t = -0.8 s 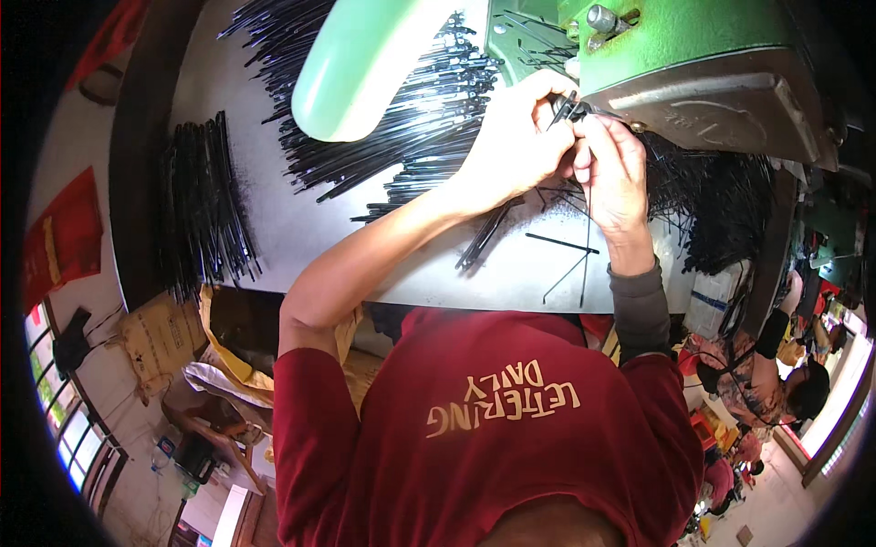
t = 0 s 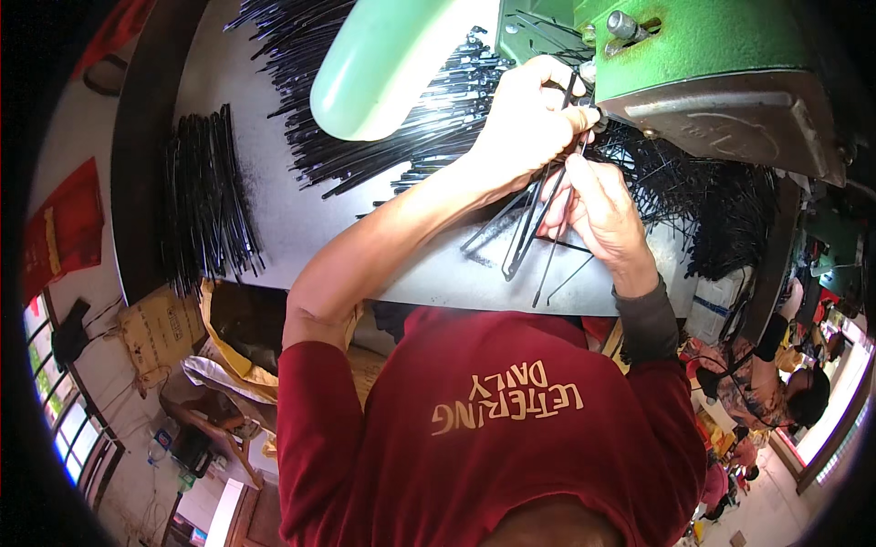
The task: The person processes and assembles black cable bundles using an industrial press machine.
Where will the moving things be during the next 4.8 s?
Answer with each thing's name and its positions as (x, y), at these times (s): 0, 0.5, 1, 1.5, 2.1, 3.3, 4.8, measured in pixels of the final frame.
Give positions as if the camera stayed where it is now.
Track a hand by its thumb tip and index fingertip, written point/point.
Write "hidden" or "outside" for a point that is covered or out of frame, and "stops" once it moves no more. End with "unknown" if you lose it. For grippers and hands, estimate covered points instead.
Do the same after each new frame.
bundle of black rods: (542, 185) (540, 187) (538, 195) (244, 195) stops
black rod with wire: hidden hidden hidden hidden hidden (597, 164) (569, 100)
left hand: (592, 119)/(585, 99) (593, 117)/(581, 104) (599, 113)/(590, 109) (285, 111)/(275, 86) (440, 94)/(456, 84) (537, 123)/(558, 108) (538, 88)/(545, 85)
right hand: (572, 162)/(546, 197) (577, 160)/(550, 192) (574, 160)/(548, 185) (576, 234)/(578, 224) (576, 214)/(579, 211) (579, 156)/(572, 145) (659, 145)/(647, 139)

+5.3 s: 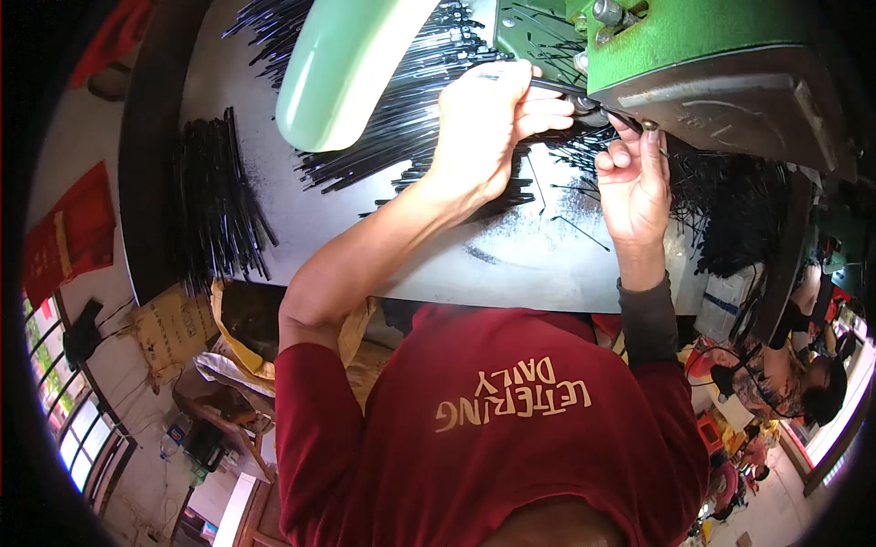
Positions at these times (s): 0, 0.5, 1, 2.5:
black rod with wire: (564, 89) (563, 84) (560, 85) (567, 149)
left hand: (530, 70)/(540, 76) (533, 70)/(546, 75) (537, 74)/(548, 76) (556, 123)/(561, 124)
right hand: (660, 134)/(645, 123) (664, 135)/(649, 116) (666, 135)/(648, 116) (721, 227)/(712, 218)

